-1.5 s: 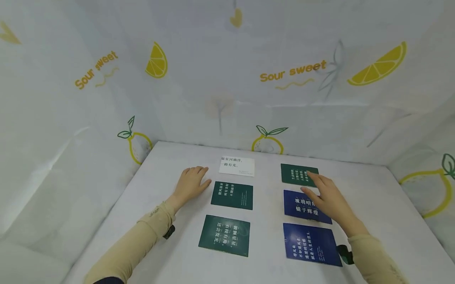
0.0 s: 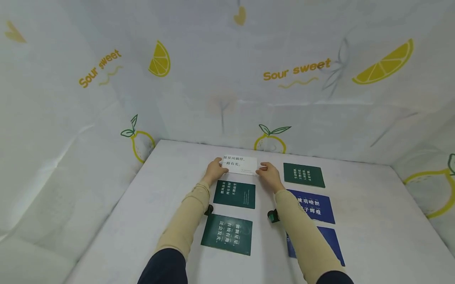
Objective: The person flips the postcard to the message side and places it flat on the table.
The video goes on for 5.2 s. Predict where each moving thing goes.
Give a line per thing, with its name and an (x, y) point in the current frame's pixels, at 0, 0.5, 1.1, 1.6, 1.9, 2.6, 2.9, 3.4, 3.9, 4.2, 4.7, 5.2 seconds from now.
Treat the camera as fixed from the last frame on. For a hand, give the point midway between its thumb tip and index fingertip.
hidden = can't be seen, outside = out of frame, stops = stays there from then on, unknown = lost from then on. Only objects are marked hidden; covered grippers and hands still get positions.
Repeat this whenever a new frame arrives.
left hand: (230, 165) (230, 166) (233, 162) (234, 160) (234, 158) (233, 156) (233, 156) (233, 161) (233, 165) (232, 169) stops
right hand: (265, 168) (266, 171) (267, 166) (267, 160) (268, 158) (269, 158) (267, 160) (268, 162) (264, 167) (261, 169) (261, 172) (261, 173)

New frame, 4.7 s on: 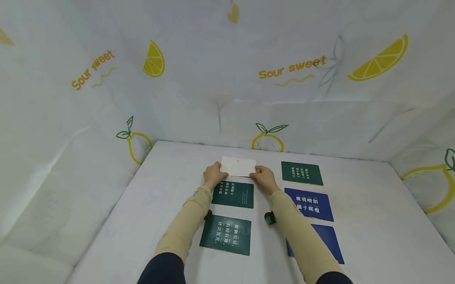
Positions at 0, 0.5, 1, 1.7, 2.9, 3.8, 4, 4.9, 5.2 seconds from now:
dark green postcard: (233, 195) (233, 195) (233, 195) (233, 195) (233, 195) (233, 194) (233, 194) (233, 187) (234, 185)
left hand: (229, 171) (229, 171) (229, 170) (229, 170) (222, 185) (220, 192) (220, 191) (219, 189) (219, 187)
right hand: (259, 171) (259, 172) (259, 173) (259, 172) (261, 188) (260, 196) (260, 197) (259, 194) (260, 188)

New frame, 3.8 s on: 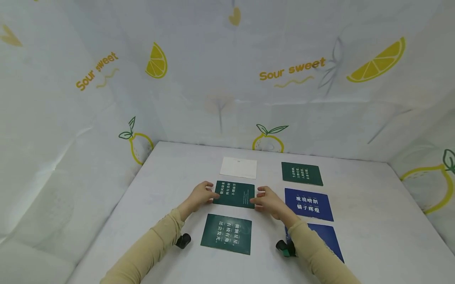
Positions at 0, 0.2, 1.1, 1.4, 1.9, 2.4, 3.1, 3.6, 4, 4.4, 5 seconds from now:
dark green postcard: (234, 194) (234, 193) (234, 187) (234, 185) (235, 183) (235, 181) (236, 183) (235, 185) (233, 187) (234, 192) (233, 195)
left hand: (221, 192) (221, 191) (220, 189) (220, 187) (220, 184) (219, 180) (220, 180) (219, 183) (219, 186) (221, 190) (220, 192)
right hand: (260, 196) (261, 197) (259, 193) (260, 188) (262, 184) (263, 184) (265, 183) (262, 185) (259, 190) (258, 194) (257, 197)

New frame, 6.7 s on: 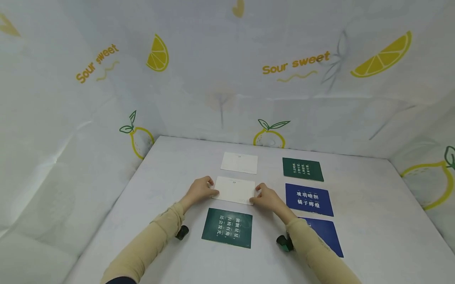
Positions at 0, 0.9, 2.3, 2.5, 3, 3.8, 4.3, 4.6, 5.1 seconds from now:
dark green postcard: (227, 228) (227, 228) (230, 228) (231, 228) (230, 228) (228, 222) (228, 222) (228, 219) (229, 215)
left hand: (220, 191) (212, 209) (212, 218) (211, 217) (213, 217) (211, 216) (211, 216) (212, 215) (211, 211)
right hand: (259, 196) (260, 219) (257, 226) (260, 224) (263, 221) (263, 219) (261, 218) stops

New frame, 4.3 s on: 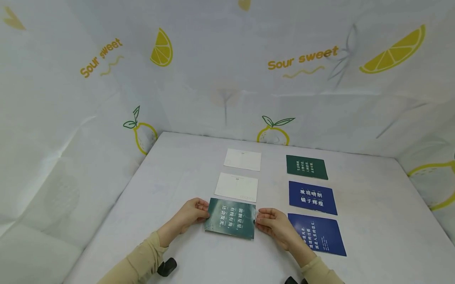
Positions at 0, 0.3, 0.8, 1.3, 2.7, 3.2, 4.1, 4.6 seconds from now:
left hand: (214, 213) (215, 211) (214, 208) (214, 208) (216, 214) (218, 211) (260, 182) (286, 153)
right hand: (264, 216) (262, 215) (262, 214) (262, 216) (254, 224) (253, 218) (293, 179) (318, 153)

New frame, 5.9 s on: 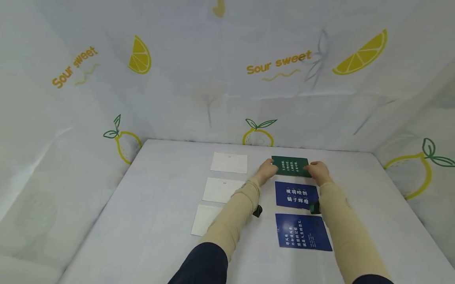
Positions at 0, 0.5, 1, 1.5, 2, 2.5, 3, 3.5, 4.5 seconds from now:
dark green postcard: (291, 166) (291, 167) (292, 165) (286, 160) (290, 157) (290, 159) (291, 164) (290, 166) (290, 168)
left hand: (281, 164) (282, 160) (280, 159) (274, 156) (277, 151) (279, 156) (280, 172) stops
right hand: (315, 166) (318, 169) (318, 166) (313, 158) (317, 156) (315, 161) (316, 169) (315, 173) (316, 174)

